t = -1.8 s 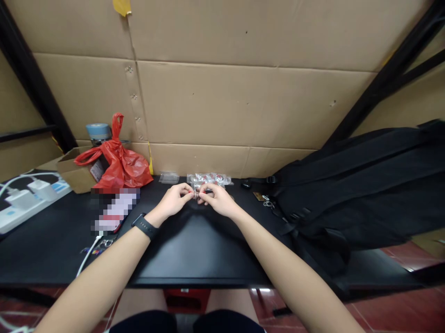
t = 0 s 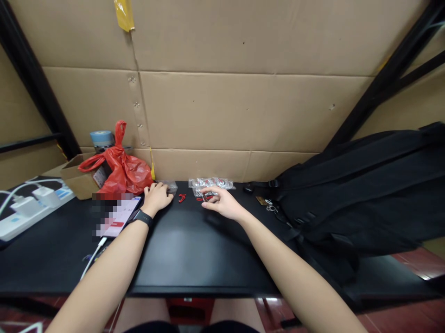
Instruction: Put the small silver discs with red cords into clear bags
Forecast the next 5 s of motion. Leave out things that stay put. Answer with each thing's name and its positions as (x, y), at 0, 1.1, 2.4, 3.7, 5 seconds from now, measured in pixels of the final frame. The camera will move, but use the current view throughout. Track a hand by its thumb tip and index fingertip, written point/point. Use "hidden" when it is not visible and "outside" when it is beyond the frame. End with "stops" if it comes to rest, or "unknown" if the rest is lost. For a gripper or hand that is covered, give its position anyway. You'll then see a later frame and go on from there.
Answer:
small silver disc pair with red cords: (205, 198) (216, 186) (215, 204) (204, 203) (200, 200)
small clear plastic bag: (171, 188) (207, 204) (205, 203) (206, 211) (199, 200)
left hand: (187, 194)/(186, 190) (215, 209)/(214, 210) (223, 228)/(230, 218) (205, 219)/(216, 215) (209, 201)/(209, 204)
right hand: (218, 205)/(216, 193) (228, 194)/(226, 183) (232, 212)/(227, 203) (223, 214)/(223, 208) (222, 205)/(223, 204)

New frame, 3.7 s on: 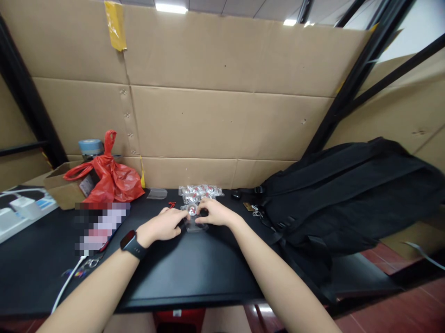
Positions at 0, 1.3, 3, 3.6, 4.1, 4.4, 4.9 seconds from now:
small silver disc pair with red cords: (193, 211) (190, 207) (202, 202) stops
small clear plastic bag: (194, 218) (189, 207) (200, 202) stops
left hand: (194, 227)/(205, 223) (199, 208)/(199, 212) (186, 199)/(187, 199) (189, 207)/(186, 210) (190, 206)/(189, 207) (189, 203)/(190, 204) (194, 204)/(194, 207)
right hand: (212, 221)/(213, 215) (212, 212)/(212, 212) (224, 200)/(223, 195) (233, 211)/(232, 203) (236, 216)/(230, 205) stops

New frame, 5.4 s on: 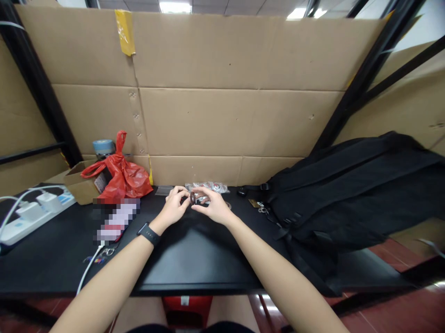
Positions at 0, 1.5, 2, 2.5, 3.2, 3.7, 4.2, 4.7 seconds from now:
small silver disc with red cord: (193, 199) (200, 203) (205, 213) stops
small silver disc with red cord: hidden hidden hidden (226, 204) (223, 200) (196, 196) stops
short red cord: (189, 197) (199, 202) (208, 211) stops
short red cord: hidden hidden (180, 200) (180, 201) (187, 198) (191, 197) hidden hidden
left hand: (206, 197)/(207, 199) (215, 205)/(214, 201) (191, 203)/(199, 199) (195, 200)/(195, 203) (207, 201)/(205, 199) (212, 199)/(209, 198) (212, 198)/(209, 195) (213, 197)/(211, 194)
right hand: (208, 206)/(207, 191) (214, 197)/(216, 205) (227, 202)/(227, 200) (240, 209)/(238, 202) (236, 208)/(233, 200) (211, 205)/(211, 190) stops

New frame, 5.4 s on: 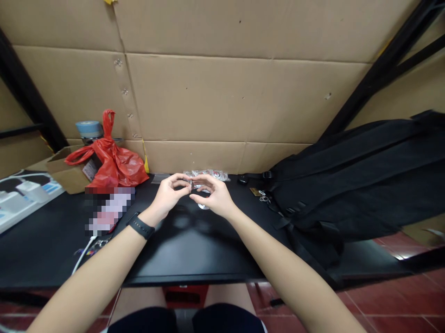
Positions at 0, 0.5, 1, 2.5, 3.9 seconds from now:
small silver disc with red cord: (192, 187) (190, 190) (192, 194) (194, 184) (185, 198)
short red cord: hidden hidden hidden (191, 181) (187, 196)
left hand: (209, 188)/(206, 180) (209, 190)/(202, 181) (208, 194)/(207, 185) (208, 183)/(207, 177) (203, 195)/(203, 197)
right hand: (207, 197)/(207, 181) (206, 200)/(204, 185) (207, 205)/(205, 189) (214, 182)/(213, 187) (222, 202)/(221, 203)

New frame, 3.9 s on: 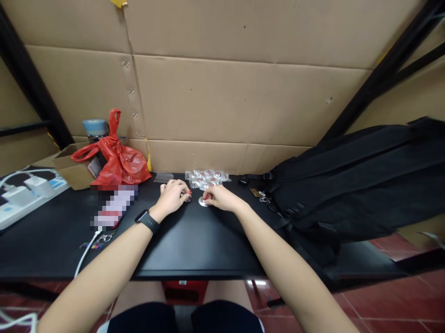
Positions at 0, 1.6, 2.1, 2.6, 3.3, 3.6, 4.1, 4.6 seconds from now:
small silver disc with red cord: (204, 201) (196, 259) (194, 211) (193, 188) (201, 192) (201, 195) (198, 198) (198, 194)
small silver disc with red cord: (187, 196) (189, 259) (190, 209) (190, 189) (198, 193) (199, 196) (196, 198) (196, 195)
small clear plastic bag: (164, 177) (164, 177) (167, 178) (172, 181) (187, 189) (189, 193) (192, 195) (197, 200)
short red cord: (207, 197) (214, 247) (207, 208) (203, 188) hidden hidden hidden hidden
short red cord: (189, 194) (174, 252) (183, 211) (186, 193) hidden hidden hidden hidden
left hand: (205, 193)/(204, 196) (181, 186)/(180, 179) (185, 188)/(185, 189) (192, 191)/(193, 189) (208, 210)/(213, 202) (206, 215)/(213, 206) (204, 215)/(213, 208) (204, 218)/(213, 211)
right hand: (223, 201)/(222, 202) (212, 259)/(193, 212) unknown

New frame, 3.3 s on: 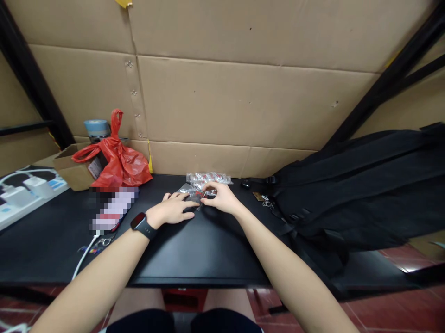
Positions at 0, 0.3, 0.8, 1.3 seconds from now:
small clear plastic bag: (189, 192) (191, 197) (193, 199) (198, 203)
left hand: (210, 214)/(215, 205) (207, 219)/(215, 210) (206, 219)/(214, 211) (206, 222)/(215, 215)
right hand: (218, 200)/(218, 193) (218, 206)/(221, 201) (218, 208)/(219, 205) (211, 198)/(215, 192)

